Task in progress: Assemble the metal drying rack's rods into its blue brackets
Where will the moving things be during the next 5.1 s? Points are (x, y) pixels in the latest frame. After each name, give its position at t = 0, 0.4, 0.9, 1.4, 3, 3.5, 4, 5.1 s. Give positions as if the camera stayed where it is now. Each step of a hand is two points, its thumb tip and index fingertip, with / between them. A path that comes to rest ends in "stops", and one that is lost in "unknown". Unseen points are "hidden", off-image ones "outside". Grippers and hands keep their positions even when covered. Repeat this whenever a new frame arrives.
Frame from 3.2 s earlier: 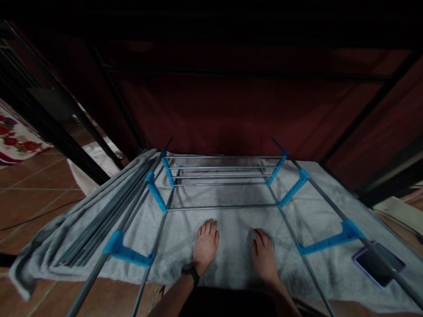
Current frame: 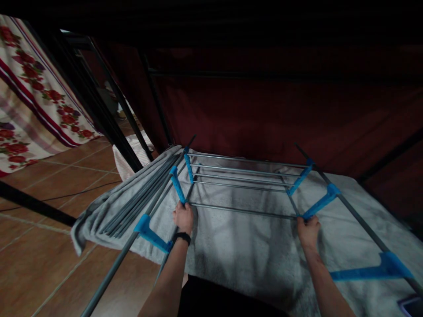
metal drying rack with blue brackets: (242, 207) (241, 207) (241, 206) (238, 204) (237, 209) (236, 206) stops
right hand: (299, 219)/(307, 218) (298, 218)/(305, 217) (296, 216)/(306, 216) (300, 223)/(310, 216) (278, 237)/(274, 227) (287, 205)/(293, 196) unknown

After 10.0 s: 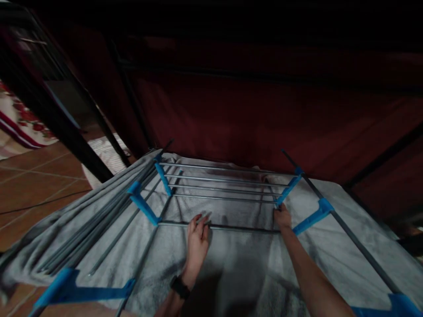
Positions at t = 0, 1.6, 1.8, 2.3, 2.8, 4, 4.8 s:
metal drying rack with blue brackets: (224, 223) (230, 227) (229, 226) (230, 228) (232, 228) stops
left hand: (204, 226)/(208, 218) (174, 201)/(175, 199) (175, 201)/(174, 198) stops
right hand: (276, 210)/(277, 204) (184, 213)/(179, 213) (198, 202)/(194, 199) (200, 200)/(195, 200) (199, 199)/(196, 199) (195, 200)/(193, 200) (195, 199)/(193, 201)

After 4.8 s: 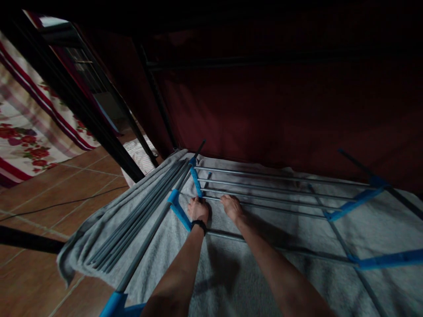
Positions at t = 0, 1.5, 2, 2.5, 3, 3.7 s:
right hand: (221, 202)/(219, 203) (227, 203)/(223, 197) (335, 279)/(330, 259) outside/(373, 302) (371, 313)/(370, 300) (340, 243)/(339, 231)

